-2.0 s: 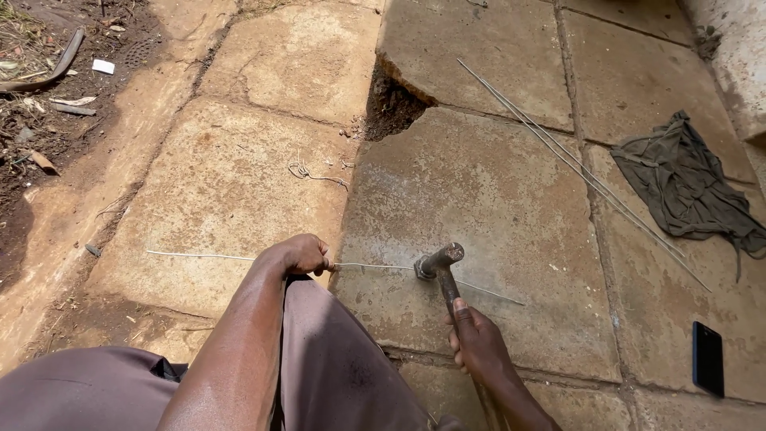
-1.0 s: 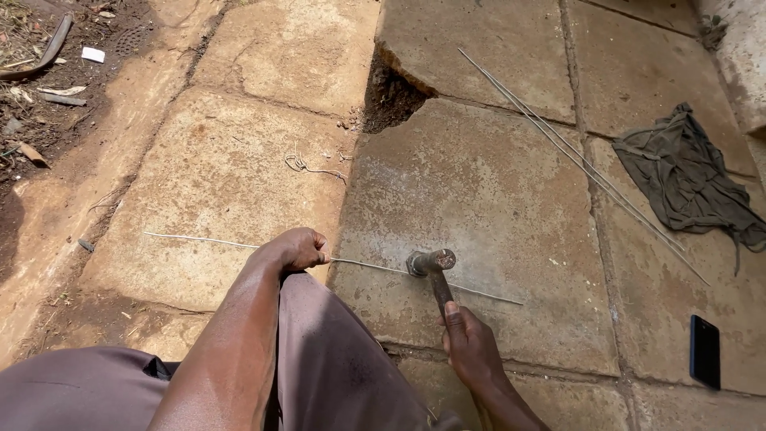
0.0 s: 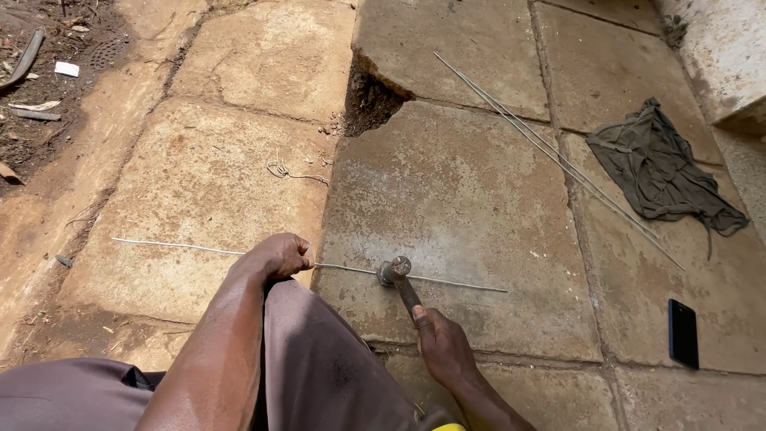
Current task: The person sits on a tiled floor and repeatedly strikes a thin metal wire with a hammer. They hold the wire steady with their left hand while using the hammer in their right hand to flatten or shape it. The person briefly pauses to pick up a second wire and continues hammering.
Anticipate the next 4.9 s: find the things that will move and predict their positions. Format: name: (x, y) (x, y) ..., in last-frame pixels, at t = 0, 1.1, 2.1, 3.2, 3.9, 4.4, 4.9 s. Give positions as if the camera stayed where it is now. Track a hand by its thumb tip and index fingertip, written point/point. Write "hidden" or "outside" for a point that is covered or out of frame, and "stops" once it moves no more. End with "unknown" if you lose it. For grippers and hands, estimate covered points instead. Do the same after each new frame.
metal hammer: (410, 299) (474, 301) (496, 294) (493, 284) (494, 285) (508, 289) (436, 286)
thin metal wire: (312, 265) (305, 257) (296, 253) (302, 260) (303, 262) (309, 261) (317, 263)
right hand: (421, 312)/(417, 335) (483, 311)/(464, 329) (507, 302)/(486, 323) (506, 291)/(484, 312) (507, 293)/(488, 315) (518, 299)/(498, 318) (446, 295)/(431, 317)

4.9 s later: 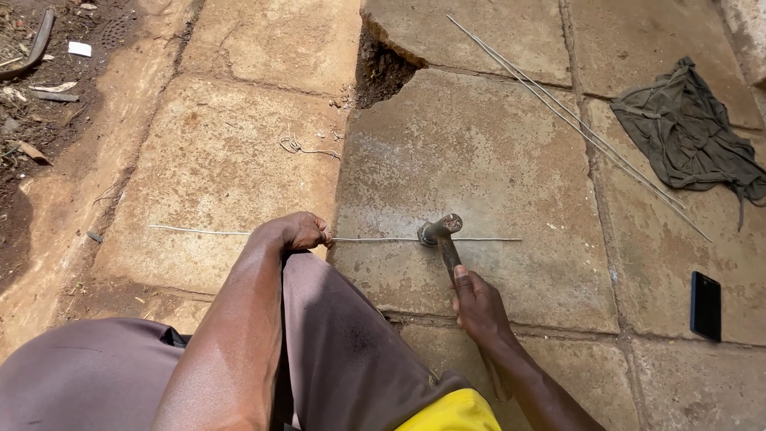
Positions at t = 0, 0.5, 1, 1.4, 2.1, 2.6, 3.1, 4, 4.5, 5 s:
metal hammer: (454, 261) (427, 252) (423, 261) (401, 258) (411, 256) (416, 247) (393, 248) (384, 247) (390, 250) (393, 244)
right hand: (464, 269)/(449, 292) (438, 262)/(428, 287) (436, 268)/(424, 291) (412, 265)/(407, 288) (424, 264)/(414, 286) (429, 254)/(417, 277) (405, 255)/(398, 278) (398, 254)/(392, 277) (400, 254)/(393, 276) (406, 251)/(397, 277)

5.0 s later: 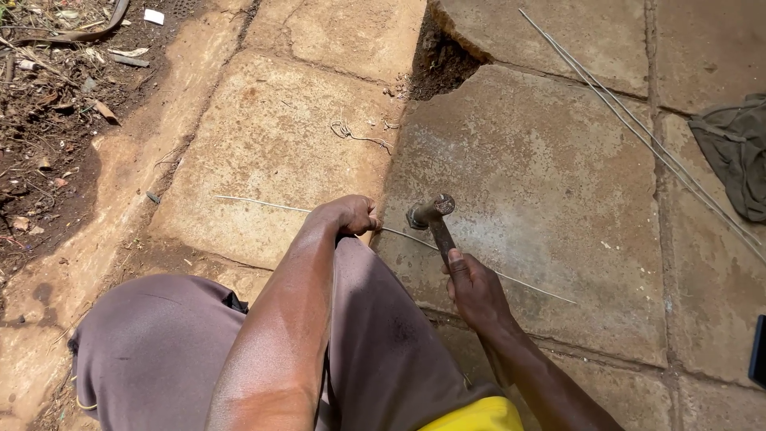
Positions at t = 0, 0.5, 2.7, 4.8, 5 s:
metal hammer: (446, 243) (450, 250) hidden (555, 319) (553, 316)
thin metal wire: (391, 231) (396, 235) (554, 206) (406, 231) (409, 220)
left hand: (373, 230)/(366, 233) (376, 232)/(371, 233) (568, 324)/(572, 312) (368, 240)/(371, 248) (370, 234)/(376, 231)
right hand: (460, 252)/(445, 277) (462, 260)/(447, 286) (546, 338)/(530, 335) (564, 333)/(550, 336) (565, 329)/(552, 340)

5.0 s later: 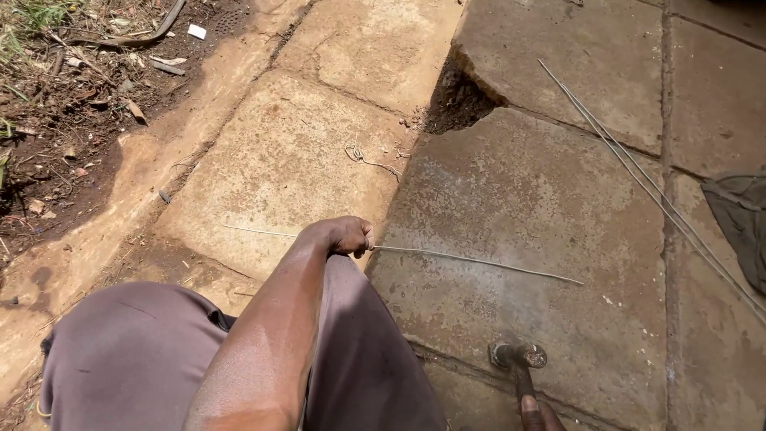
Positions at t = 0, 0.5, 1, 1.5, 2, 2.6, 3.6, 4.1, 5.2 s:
metal hammer: (524, 387) (469, 295) (463, 287) (483, 293) (482, 301) (478, 306) (453, 305) (485, 312) (498, 311)
thin metal wire: (400, 249) (411, 261) (409, 259) (405, 262) stops
left hand: (360, 252)/(366, 251) (365, 254)/(380, 260) (387, 253)/(380, 256) (386, 259)/(373, 258) (384, 259)/(371, 257) stops
right hand: (532, 403)/(518, 412) (475, 306)/(459, 318) (471, 296)/(456, 309) (491, 300)/(475, 317) (488, 309)/(474, 326) (487, 314)/(473, 334) (460, 313)/(448, 333) (492, 322)/(472, 339) (506, 322)/(488, 339)

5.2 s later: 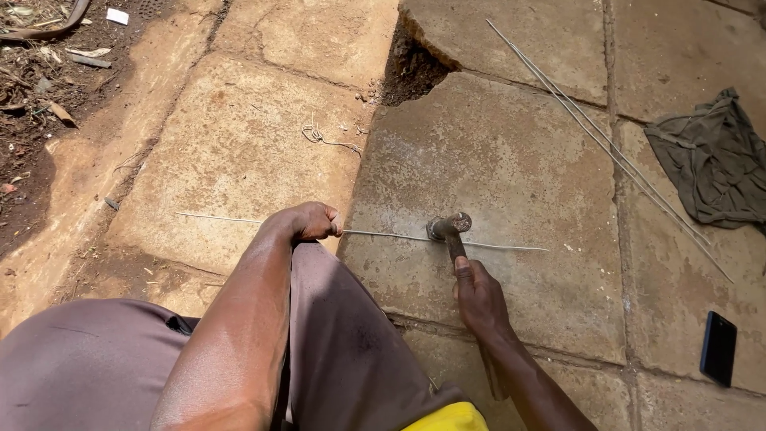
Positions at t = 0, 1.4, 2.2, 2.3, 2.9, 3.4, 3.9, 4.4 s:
metal hammer: (458, 253) (499, 282) (480, 280) (468, 275) (486, 275) (472, 280) (489, 269) (466, 271)
right hand: (467, 261)/(455, 281) (508, 292)/(489, 309) (490, 289)/(474, 307) (479, 284)/(463, 301) (497, 286)/(483, 307) (480, 288)/(470, 306) (497, 279)/(481, 297) (474, 282)/(462, 295)

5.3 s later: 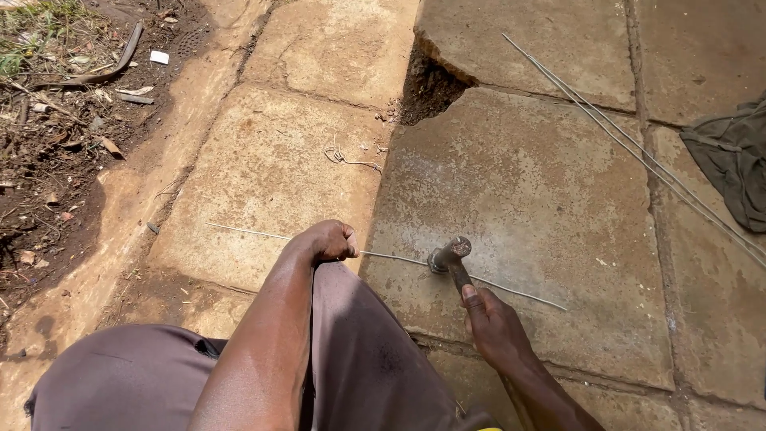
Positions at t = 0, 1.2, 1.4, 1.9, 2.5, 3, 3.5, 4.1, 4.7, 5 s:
metal hammer: (462, 280) (427, 281) (450, 305) (520, 315) (545, 283) (526, 278) (539, 268) (531, 273) (478, 274) (465, 270)
thin metal wire: (385, 256) (385, 260) (381, 256) (347, 244) (329, 250) (330, 249) (329, 244) (328, 243) (336, 245) (343, 246)
left hand: (352, 257)/(352, 256) (357, 261)/(355, 259) (356, 258)/(353, 257) (335, 250)/(334, 250) (321, 257)/(322, 258) (320, 254)/(323, 257) (328, 250)/(325, 252) stops
right hand: (471, 290)/(461, 308) (433, 291)/(437, 314) (455, 317)/(453, 336) (529, 326)/(518, 352) (554, 295)/(531, 309) (533, 290)/(519, 304) (549, 278)/(529, 298) (542, 284)/(527, 305) (488, 281)/(479, 300) (473, 280)/(465, 294)

